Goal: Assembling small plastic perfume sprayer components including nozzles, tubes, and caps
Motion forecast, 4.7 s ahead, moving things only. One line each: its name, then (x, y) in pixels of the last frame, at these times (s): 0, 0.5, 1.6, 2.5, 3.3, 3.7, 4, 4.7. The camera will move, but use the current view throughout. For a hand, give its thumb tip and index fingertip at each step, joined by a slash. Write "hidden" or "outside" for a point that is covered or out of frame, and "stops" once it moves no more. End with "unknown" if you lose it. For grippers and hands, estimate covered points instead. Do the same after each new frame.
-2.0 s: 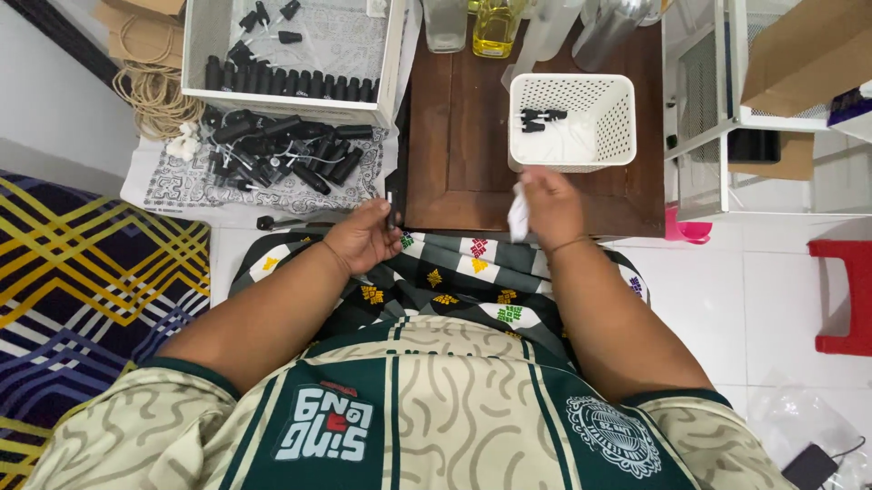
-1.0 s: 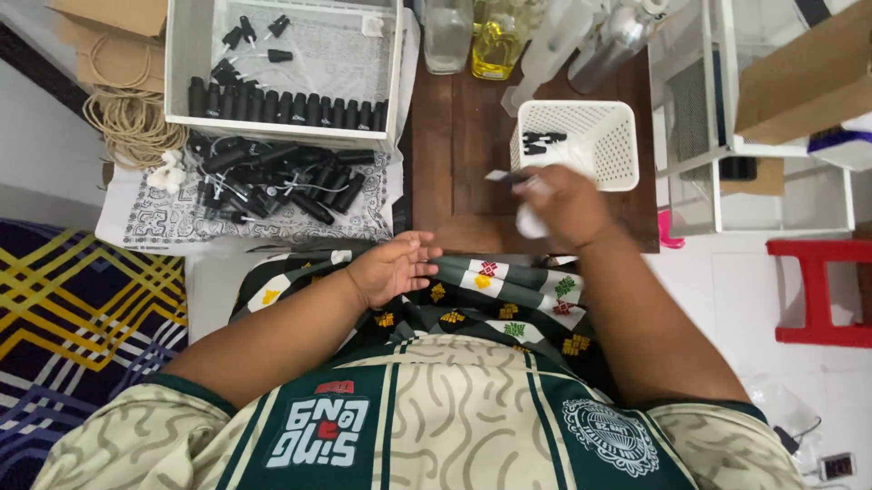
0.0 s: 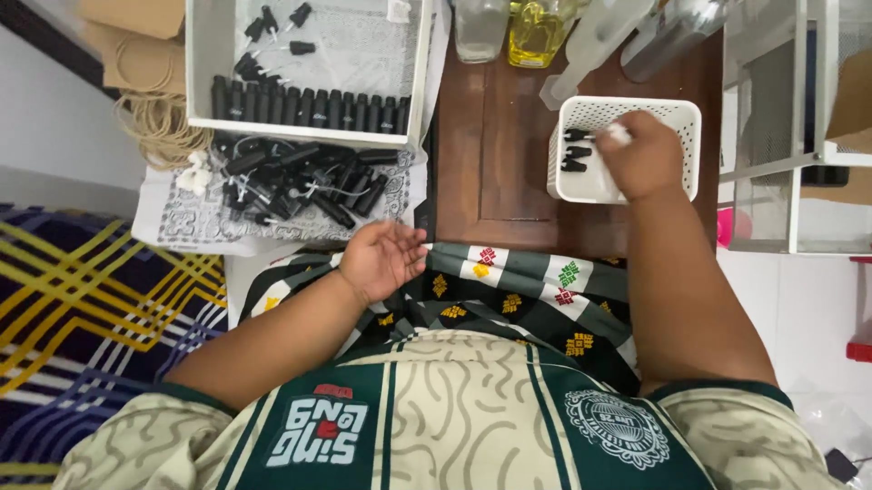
crumpled white tissue: (619, 133) (595, 253) (587, 246) (592, 246) (595, 255) stops
black sprayer nozzle: hidden hidden hidden hidden (340, 214) (349, 208) (348, 203) (370, 201)
thin translucent dip tube: hidden hidden hidden hidden (307, 178) (319, 166) (321, 162) (373, 160)
left hand: (388, 224)/(412, 228) (416, 231)/(412, 209) (302, 179)/(278, 162) (257, 176)/(263, 161) (340, 199)/(336, 186) (347, 197)/(349, 188) (364, 205)/(359, 198) (374, 201)/(374, 200)
right hand: (599, 137)/(614, 122) (591, 232)/(590, 245) (595, 240)/(601, 234) (593, 241)/(598, 232) (598, 248)/(600, 240) stops

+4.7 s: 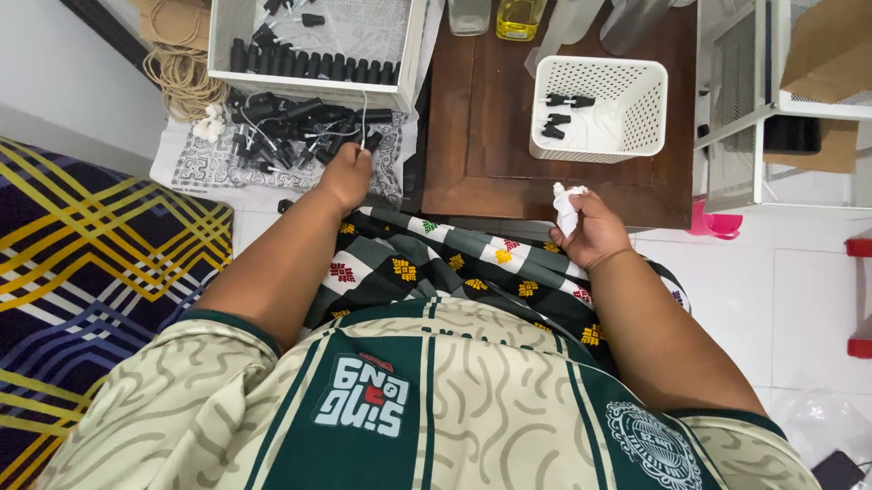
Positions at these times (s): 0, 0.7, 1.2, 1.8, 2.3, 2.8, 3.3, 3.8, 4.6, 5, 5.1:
crumpled white tissue: (565, 208) (563, 206) (563, 207) (556, 205) (562, 209) (540, 217) (528, 295) (505, 305) (489, 279) (490, 267) (489, 264)
small clear plastic cap: hidden hidden hidden hidden hidden (402, 192) (478, 286) (474, 285) (514, 282) (534, 280) (535, 277)
left hand: (364, 152)/(366, 156) (367, 157)/(374, 154) (374, 153)/(371, 156) (364, 158)/(353, 148) (352, 157)/(347, 148) (414, 208)/(413, 181) (489, 303)/(490, 271) (486, 301)/(487, 271) (477, 290)/(485, 257) (480, 277)/(481, 235) (480, 272)/(484, 232)
right hand: (568, 200)/(571, 190) (564, 197)/(567, 189) (565, 198)/(569, 190) (560, 195)/(569, 191) (566, 198)/(567, 186) (550, 198)/(555, 177) (528, 285)/(527, 260) (489, 298)/(495, 288) (493, 272)/(492, 266) (497, 267)/(501, 260) (497, 266)/(503, 257)

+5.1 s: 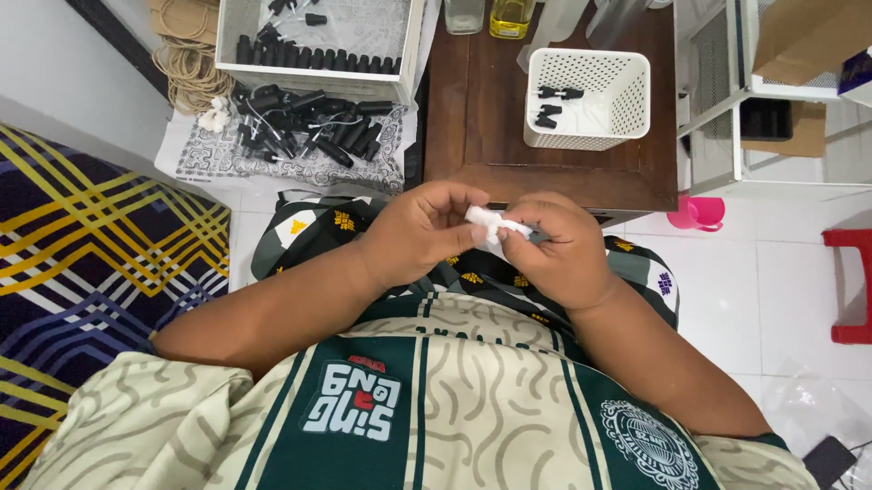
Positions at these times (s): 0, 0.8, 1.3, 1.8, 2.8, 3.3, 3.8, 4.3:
crumpled white tissue: (493, 226) (502, 241) (499, 226) (497, 229) (497, 236) (479, 227) (478, 216) (477, 226)
small clear plastic cap: (537, 235) (534, 239) (533, 241) (534, 235) (461, 223) (490, 221) (516, 218) hidden
left hand: (485, 234)/(488, 198) (492, 242)/(502, 216) (480, 210)/(484, 197) (486, 239)/(489, 213) (490, 225)/(490, 195) (480, 215)/(491, 198) (469, 218)/(478, 203) (476, 219)/(482, 216)
right hand: (501, 227)/(506, 218) (497, 240)/(495, 230) (487, 240)/(499, 213) (507, 225)/(510, 222) (506, 230)/(508, 228) (472, 231)/(481, 224) (495, 222)/(497, 203) (497, 221)/(497, 238)

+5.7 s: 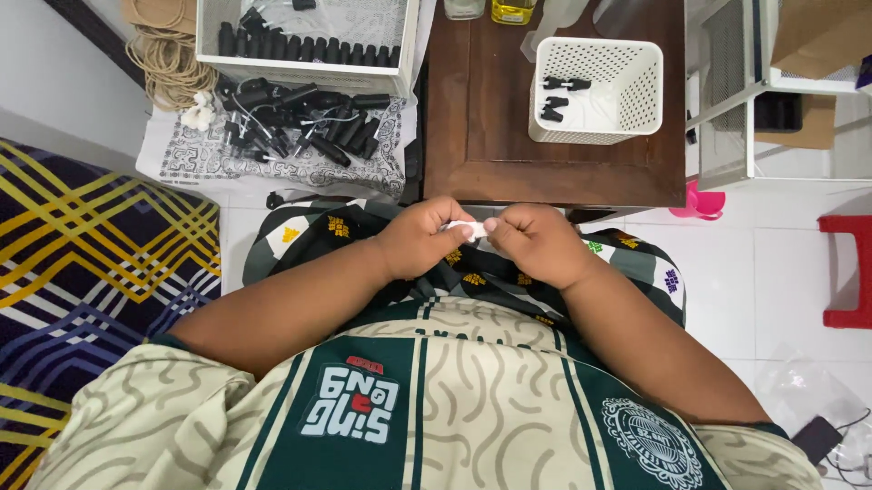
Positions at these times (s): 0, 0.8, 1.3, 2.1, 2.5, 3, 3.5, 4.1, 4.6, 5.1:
crumpled white tissue: (469, 229) (391, 188) hidden hidden (442, 228) (427, 226) (413, 224) (425, 240) (422, 229) (417, 219)
black sprayer nozzle: hidden hidden hidden (428, 171) (466, 231) (470, 233) (513, 217) (505, 217) (529, 192) (550, 190)
thin translucent dip tube: hidden hidden hidden (451, 123) (465, 184) (457, 184) (470, 185) (462, 218) (489, 220) (515, 217)
left hand: (469, 226)/(473, 227) (391, 173)/(390, 172) (379, 170)/(375, 156) (424, 176)/(435, 163) (469, 242)/(467, 221) (472, 237)/(476, 225) (419, 192)/(428, 184) (448, 212)/(447, 208) (423, 221)/(423, 198) (418, 205)/(415, 194)
right hand: (492, 220)/(498, 244) (632, 125)/(642, 111) (596, 119)/(621, 113) (504, 204)/(501, 196) (477, 225)/(474, 218) (467, 246)/(475, 220) (516, 212)/(508, 202) (497, 231)/(494, 208) (518, 192)/(521, 193) (565, 165)/(548, 175)

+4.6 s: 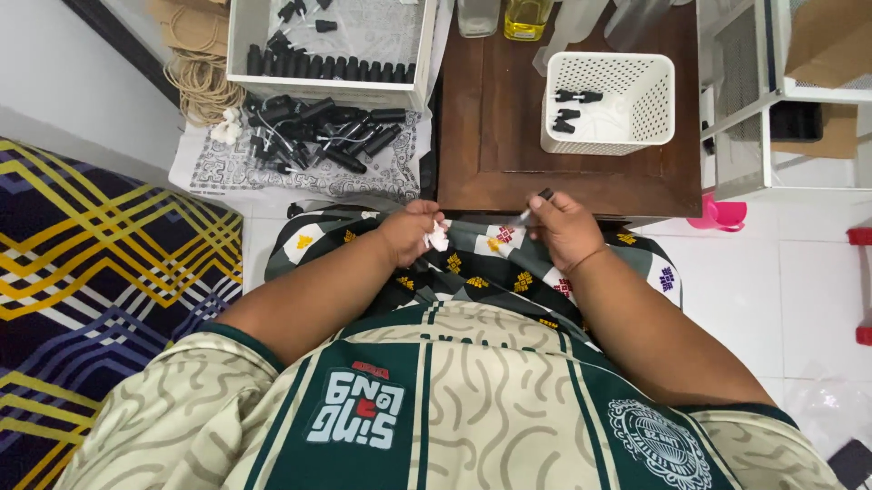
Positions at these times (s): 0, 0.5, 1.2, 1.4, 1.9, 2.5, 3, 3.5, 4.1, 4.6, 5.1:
crumpled white tissue: (436, 237) (430, 227) (423, 229) (423, 229) (420, 227) (424, 206) (434, 187) (461, 218) (474, 222) (462, 191) (485, 225)
black sprayer nozzle: (541, 200) (562, 198) (577, 177) (578, 183) (580, 181) (580, 176) (490, 176) (488, 208) (513, 198) hidden hidden
thin translucent dip tube: (501, 227) (527, 224) (537, 220) (534, 224) (534, 220) (529, 212) (456, 212) (461, 220) (466, 228) (467, 200) (472, 207)
left hand: (436, 229)/(437, 207) (432, 213)/(429, 203) (422, 215)/(422, 203) (422, 215)/(421, 204) (420, 212)/(420, 203) (419, 209)/(417, 203) (426, 191)/(424, 179) (458, 219)/(462, 203) (468, 224)/(472, 227) (467, 190)/(468, 187) (483, 231)/(484, 230)
right hand: (530, 199)/(533, 201) (576, 173)/(560, 183) (597, 158)/(573, 170) (594, 162)/(581, 173) (595, 163)/(580, 169) (599, 161)/(579, 167) (486, 188)/(490, 167) (476, 219)/(484, 196) (508, 200)/(513, 191) (501, 212)/(495, 200) (494, 217)/(496, 212)

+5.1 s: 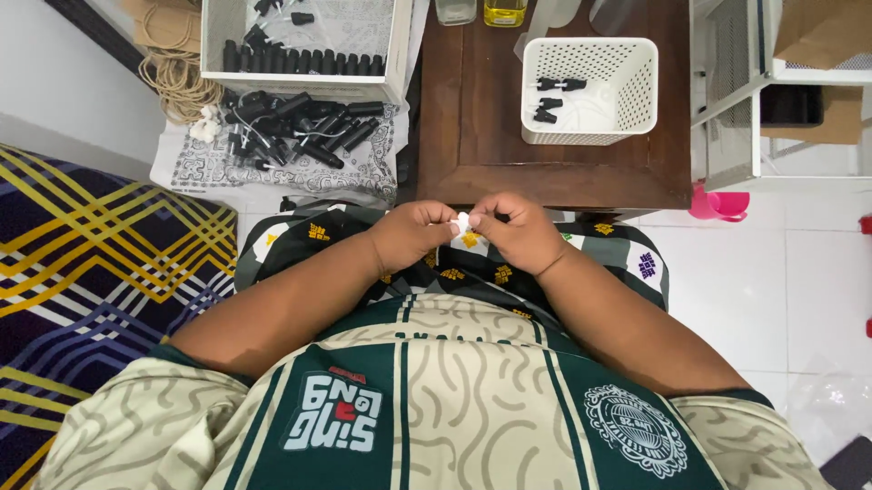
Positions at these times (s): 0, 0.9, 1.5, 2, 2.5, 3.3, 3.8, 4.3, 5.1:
crumpled white tissue: (461, 223) (441, 211) (441, 217) (435, 207) (388, 188) (382, 209) (373, 192) stops
black sprayer nozzle: hidden hidden hidden hidden hidden (571, 161) (601, 93) (560, 94) (552, 105)
thin translucent dip tube: (448, 204) (456, 216) (444, 220) (441, 223) (435, 215) hidden hidden hidden hidden
left hand: (458, 229)/(459, 228) (434, 206)/(445, 206) (448, 203)/(450, 204) (440, 189)/(443, 192) (382, 154)/(385, 163) (382, 183)/(390, 192) (372, 167)/(378, 180) (374, 165)/(369, 171) (374, 171)/(365, 175)
right hand: (470, 214)/(472, 209) (473, 209)/(479, 204) (436, 241)/(438, 236) (444, 240)/(444, 242) (450, 236)/(451, 239) (571, 167)/(582, 147) (602, 85)/(622, 83) (565, 98)/(564, 92) (565, 103)/(571, 111)

